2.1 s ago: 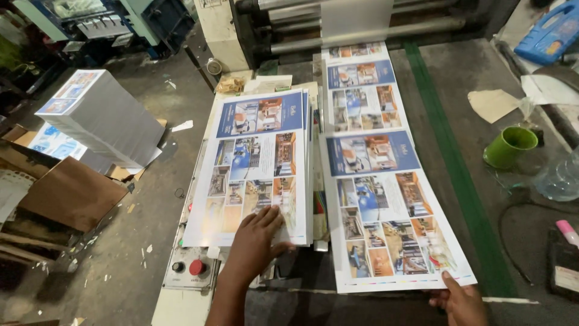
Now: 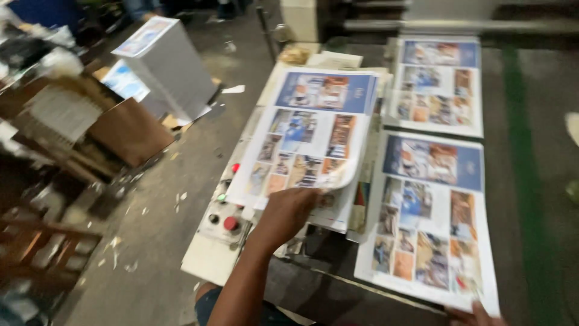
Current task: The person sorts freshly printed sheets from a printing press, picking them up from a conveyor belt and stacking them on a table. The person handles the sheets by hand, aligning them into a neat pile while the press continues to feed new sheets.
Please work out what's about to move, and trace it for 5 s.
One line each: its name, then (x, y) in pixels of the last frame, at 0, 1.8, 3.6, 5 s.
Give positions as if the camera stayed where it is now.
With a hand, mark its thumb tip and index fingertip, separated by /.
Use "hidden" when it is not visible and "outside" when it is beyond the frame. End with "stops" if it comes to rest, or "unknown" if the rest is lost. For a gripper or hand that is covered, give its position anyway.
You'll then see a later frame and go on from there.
printed brochure sheet: (430, 217) (435, 97) hidden hidden
printed brochure sheet: (308, 140) (430, 221) (451, 97) (451, 97)
printed brochure sheet: hidden (295, 140) (443, 231) (547, 77)
printed brochure sheet: hidden hidden (322, 141) (479, 216)
left hand: (319, 208)/(320, 202) (312, 204)/(318, 204) (329, 219)/(328, 207) (339, 235)/(337, 201)
right hand: (472, 303)/(459, 295) (462, 279)/(455, 273) outside (497, 319)/(491, 310)

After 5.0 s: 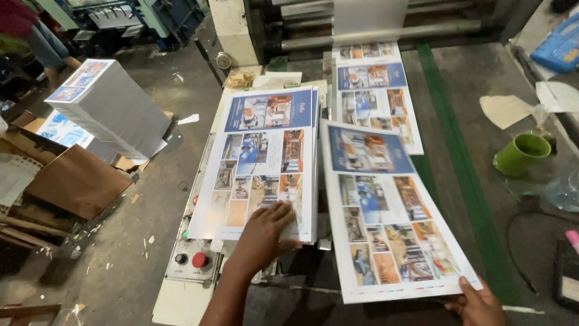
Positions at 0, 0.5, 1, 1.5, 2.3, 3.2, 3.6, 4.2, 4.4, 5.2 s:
printed brochure sheet: (394, 210) (409, 202) (380, 70) (380, 70) (380, 70) (380, 70) (380, 70) hidden hidden hidden
printed brochure sheet: (260, 163) (261, 162) (261, 161) (306, 163) (391, 207) (379, 65) stops
printed brochure sheet: hidden hidden hidden (260, 169) (260, 169) (258, 162) (341, 183) (411, 212) (403, 183) (388, 104)
printed brochure sheet: hidden hidden hidden hidden hidden hidden (236, 169) (281, 168) (281, 167) (260, 164)
left hand: (300, 245)/(292, 211) (284, 222)/(282, 217) (294, 235)/(289, 225) (359, 250)/(353, 244) (286, 240)/(278, 226) (259, 206)/(261, 204) (365, 270)/(362, 256) (298, 240)/(285, 221) (299, 241)/(288, 222) (271, 218)/(268, 220)
right hand: (460, 278)/(455, 271) (439, 268)/(438, 259) (433, 251)/(438, 241) (375, 259)/(363, 240) (440, 274)/(435, 269) (389, 255)/(384, 248) (381, 245)/(370, 241) (442, 274)/(433, 269) (425, 230)/(419, 225) (391, 250)/(386, 245)

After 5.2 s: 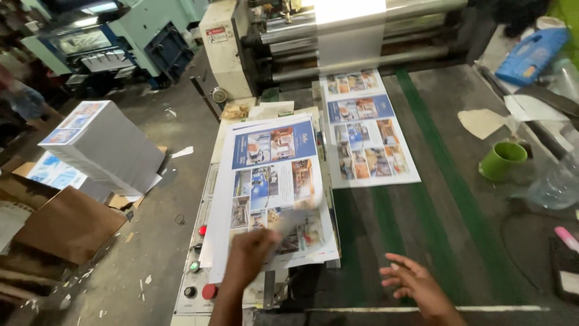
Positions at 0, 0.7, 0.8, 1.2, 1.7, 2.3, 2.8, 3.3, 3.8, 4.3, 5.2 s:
printed brochure sheet: (270, 188) (411, 214) (422, 214) (384, 172) (367, 84) (367, 84) (367, 84) (367, 84) (367, 84) hidden hidden
printed brochure sheet: (308, 234) (300, 199) (302, 192) (307, 189) (395, 190) (422, 225) (425, 216) (411, 154) (398, 96) stops
printed brochure sheet: hidden hidden hidden hidden (292, 183) (292, 183) (292, 183) (292, 183) (273, 191) (285, 185) (380, 159)
left hand: (281, 241)/(278, 242) (345, 269)/(330, 232) (335, 289)/(316, 230) (308, 254)/(306, 249) (407, 270)/(408, 256) outside outside (357, 245)/(347, 219) (294, 277)/(289, 252) (295, 236)/(290, 236) (243, 253)/(236, 246)
right hand: (396, 263)/(390, 258) (465, 288)/(458, 279) (472, 283)/(465, 276) (411, 215)/(407, 209) (395, 263)/(381, 249) (446, 319)/(446, 307) (438, 312)/(438, 302) (409, 208)/(407, 203) (403, 205)/(401, 199) (361, 254)/(348, 247) (405, 201)/(406, 197)

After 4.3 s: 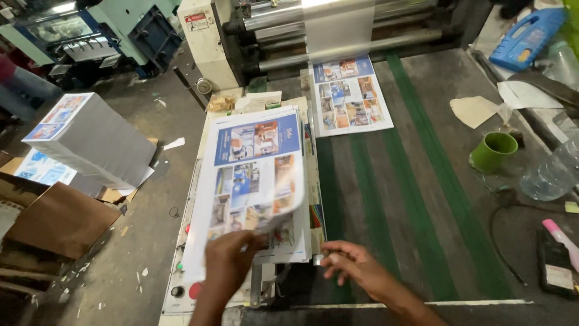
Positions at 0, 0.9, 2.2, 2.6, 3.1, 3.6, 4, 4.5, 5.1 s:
printed brochure sheet: (249, 190) (361, 154) (330, 74) (330, 74) (330, 74) hidden hidden hidden hidden
printed brochure sheet: hidden (218, 160) (371, 179) (354, 140) (328, 104) (328, 104) (328, 104) (328, 104) hidden
printed brochure sheet: hidden (246, 176) (246, 176) (226, 178) (284, 203) (380, 202) (357, 169) (333, 92) (333, 92)
printed brochure sheet: hidden hidden hidden hidden (205, 201) (205, 201) (239, 189) (270, 202) (380, 211)
left hand: (265, 239)/(260, 239) (209, 258)/(201, 251) (287, 272)/(266, 245) (262, 265)/(262, 252) (353, 278)/(347, 260) (280, 270)/(263, 244) (265, 261)/(261, 250) (326, 272)/(320, 259) (284, 273)/(268, 242)
right hand: (334, 255)/(324, 246) (389, 195)/(391, 191) (420, 229)/(416, 224) (389, 176)/(388, 177) (366, 260)/(358, 253) (435, 262)/(431, 258) (400, 212)/(396, 207) (356, 271)/(347, 252) (448, 275)/(444, 271)

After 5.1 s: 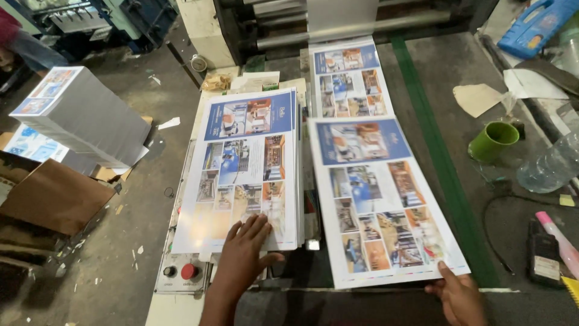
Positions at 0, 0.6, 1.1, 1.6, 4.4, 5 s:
printed brochure sheet: (380, 199) (365, 162) (360, 127) (360, 127) hidden hidden
printed brochure sheet: (242, 170) (240, 169) (237, 160) (345, 176) (346, 69) hidden
printed brochure sheet: hidden hidden (263, 201) (250, 181) (359, 171) (358, 77)
left hand: (281, 256)/(266, 225) (254, 231)/(254, 224) (212, 207)/(216, 208) (343, 264)/(338, 242) unknown
right hand: (442, 265)/(438, 260) (401, 207)/(396, 205) (386, 242)/(384, 235) (396, 245)/(389, 236) (403, 208)/(395, 208) (398, 219)/(410, 208)

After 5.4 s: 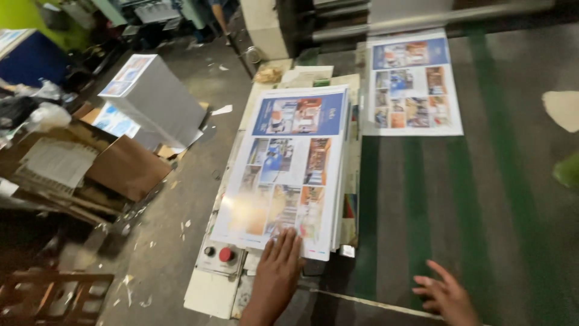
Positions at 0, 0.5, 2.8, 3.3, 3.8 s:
printed brochure sheet: (285, 168) (290, 166) (419, 10) (419, 10) hidden
printed brochure sheet: hidden hidden (375, 131) (415, 111) (414, 65)
printed brochure sheet: hidden hidden (269, 191) (276, 183) (279, 179)
left hand: (305, 266)/(294, 238) (285, 244)/(288, 232) (394, 249)/(392, 220) unknown
right hand: (429, 275)/(434, 266) (383, 268)/(375, 256) (417, 218)/(413, 205) (444, 159)/(443, 153) (426, 158)/(423, 154)

